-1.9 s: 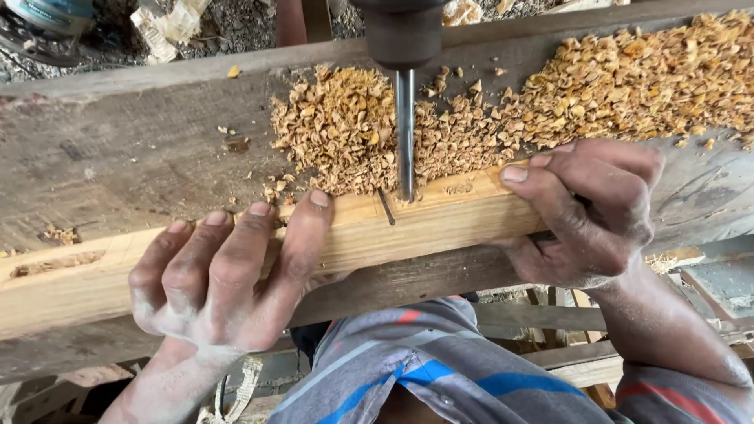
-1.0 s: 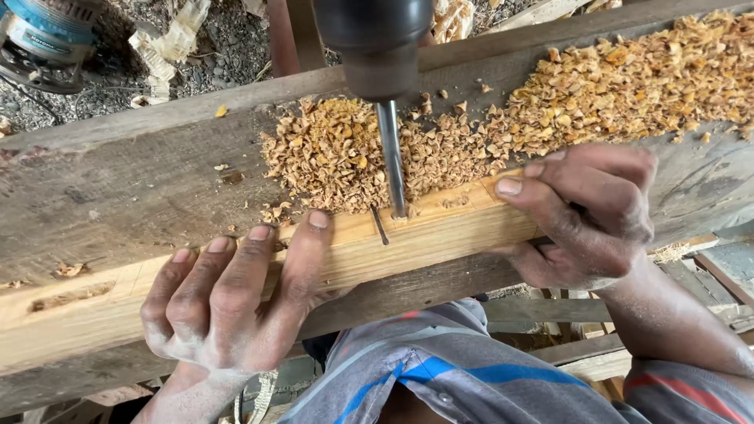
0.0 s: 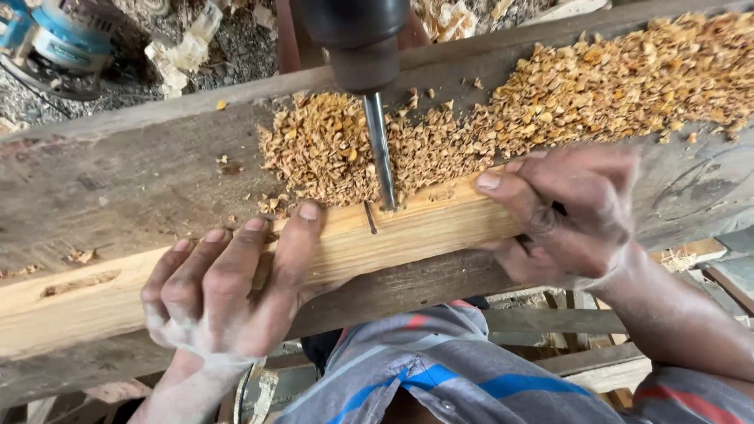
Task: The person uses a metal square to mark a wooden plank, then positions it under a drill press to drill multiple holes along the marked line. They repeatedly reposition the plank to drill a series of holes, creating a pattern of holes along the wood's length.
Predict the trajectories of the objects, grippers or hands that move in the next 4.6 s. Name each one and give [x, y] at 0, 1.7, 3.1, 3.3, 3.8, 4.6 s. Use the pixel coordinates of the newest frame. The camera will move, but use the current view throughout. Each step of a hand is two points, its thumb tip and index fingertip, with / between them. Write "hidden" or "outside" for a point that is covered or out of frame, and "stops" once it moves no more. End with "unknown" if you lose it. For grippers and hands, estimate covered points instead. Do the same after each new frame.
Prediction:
light wooden plank with drilled slots: [242, 270] outside [349, 419] outside [271, 350] [229, 289]
right hand: [473, 235]/[485, 175] [534, 389]/outside [530, 355]/[541, 403] [502, 345]/[525, 315] [494, 307]/[508, 264] [500, 255]/[497, 206]

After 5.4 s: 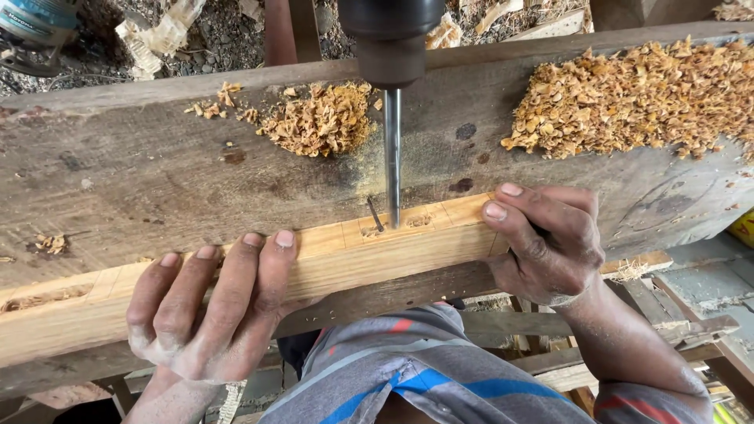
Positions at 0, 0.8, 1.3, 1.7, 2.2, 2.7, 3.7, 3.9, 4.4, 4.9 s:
light wooden plank with drilled slots: [230, 281] [228, 277] [226, 268] [227, 274] [244, 270] [245, 263] [246, 257] [246, 258] [233, 257] [242, 261]
left hand: [287, 243]/[284, 234] [287, 233]/[280, 227] [280, 234]/[281, 218] [278, 227]/[275, 227] [301, 237]/[295, 231] [292, 218]/[287, 221] [298, 211]/[291, 217] [298, 219]/[294, 212] [287, 210]/[281, 219] [301, 221]/[291, 213]
right hand: [521, 228]/[493, 209] [508, 219]/[496, 203] [511, 207]/[500, 192] [496, 227]/[496, 201] [478, 246]/[497, 203] [538, 199]/[508, 186] [541, 209]/[514, 187] [530, 201]/[509, 185] [503, 214]/[499, 187] [519, 194]/[505, 188]

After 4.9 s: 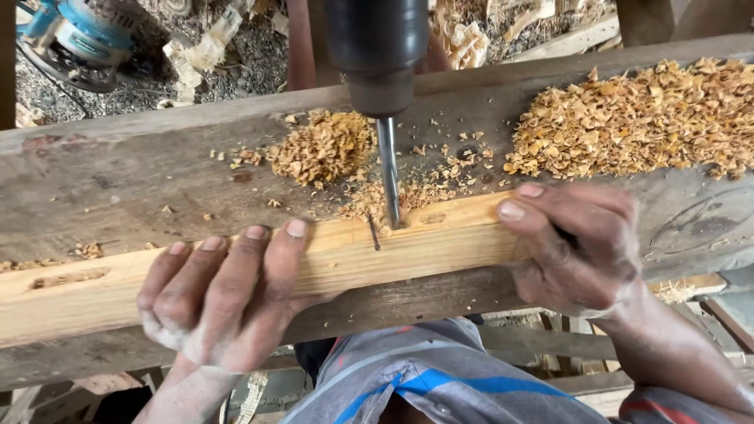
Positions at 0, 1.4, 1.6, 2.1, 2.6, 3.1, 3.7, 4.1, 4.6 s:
light wooden plank with drilled slots: [245, 271] [263, 302] [264, 300] [258, 284] [229, 315] [265, 365] outside [283, 420] [269, 388]
left hand: [303, 234]/[293, 225] [328, 397]/[267, 278] [264, 309]/[264, 278] [324, 239]/[312, 234] [361, 316]/[289, 261] [358, 332]/[318, 362] [343, 401]/[330, 401] [332, 385]/[334, 392] [366, 345]/[327, 356]
right hand: [527, 210]/[510, 204] [522, 240]/[521, 213] [501, 241]/[520, 211] [557, 227]/[534, 212] [517, 254]/[497, 233] [499, 337]/[498, 363] [482, 389]/outside [483, 373]/[499, 413] [488, 338]/[497, 358]

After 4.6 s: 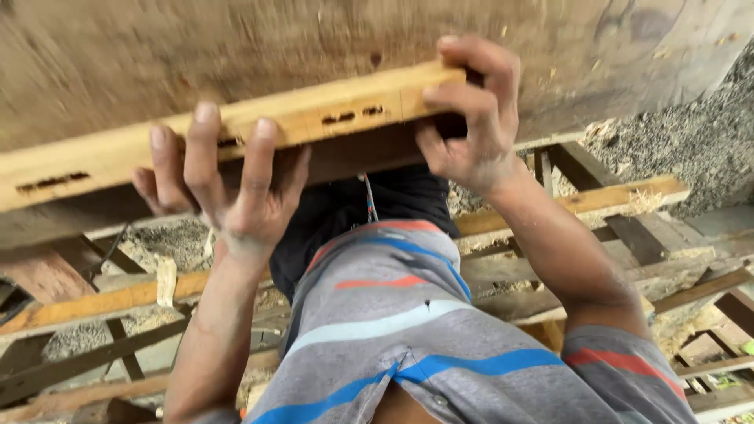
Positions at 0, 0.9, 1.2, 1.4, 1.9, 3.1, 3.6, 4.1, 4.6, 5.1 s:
light wooden plank with drilled slots: [203, 144] [166, 13] [162, 9] [159, 10] [155, 3] outside outside outside outside outside
left hand: [312, 139]/[265, 123] [230, 35]/[229, 14] [222, 21]/[227, 3] [216, 13]/outside [210, 17]/outside [227, 4]/outside [207, 4]/outside outside outside outside
right hand: [432, 111]/[434, 96] outside outside outside outside outside outside outside outside outside

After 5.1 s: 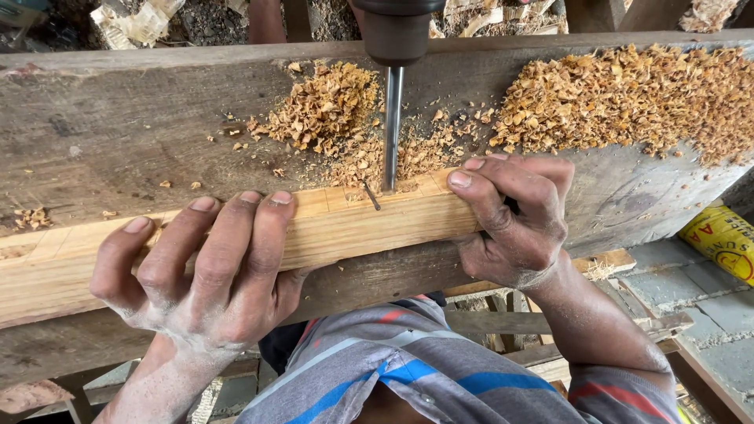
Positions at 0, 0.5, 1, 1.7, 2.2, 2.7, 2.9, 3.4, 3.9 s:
light wooden plank with drilled slots: [206, 245] [209, 240] [219, 239] [201, 234] [209, 238] [207, 230] [208, 233] [227, 226] [208, 227]
left hand: [267, 250]/[278, 197] [289, 225]/[277, 195] [283, 262]/[282, 211] [270, 235]/[268, 205] [276, 240]/[276, 207] [278, 241]/[274, 199] [282, 248]/[277, 199] [311, 262]/[291, 192] [289, 269]/[281, 192]
right hand: [494, 203]/[457, 179] [488, 195]/[461, 176] [459, 233]/[450, 198] [447, 225]/[447, 181] [449, 227]/[453, 189] [452, 221]/[454, 176] [482, 198]/[456, 182] [478, 191]/[472, 174] [452, 207]/[460, 175]

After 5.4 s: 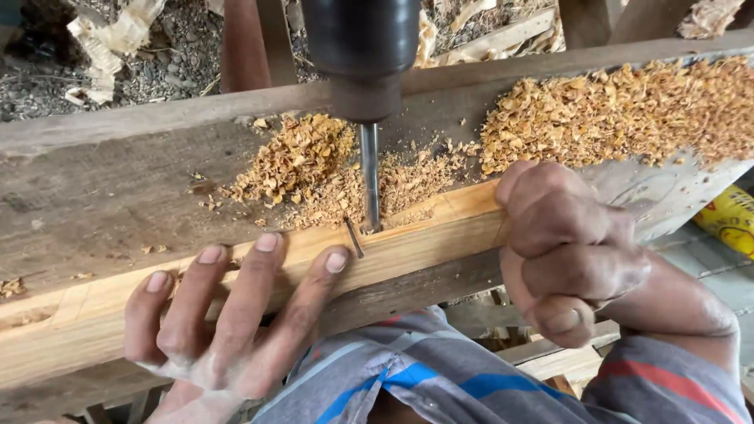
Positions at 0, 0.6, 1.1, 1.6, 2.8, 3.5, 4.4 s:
light wooden plank with drilled slots: [224, 287] [193, 299] [173, 300] [229, 288] [220, 292] [166, 304] [182, 311]
left hand: [317, 256]/[333, 246] [286, 248]/[309, 259] [282, 279]/[285, 257] [338, 262]/[338, 244] [336, 258]/[332, 245] [299, 257]/[293, 252] [304, 259]/[295, 261]
right hand: [557, 304]/[531, 279] [512, 301]/[502, 284] [482, 306]/[479, 290] [551, 285]/[518, 270] [529, 289]/[511, 273] [479, 306]/[470, 286] [483, 315]/[472, 291]

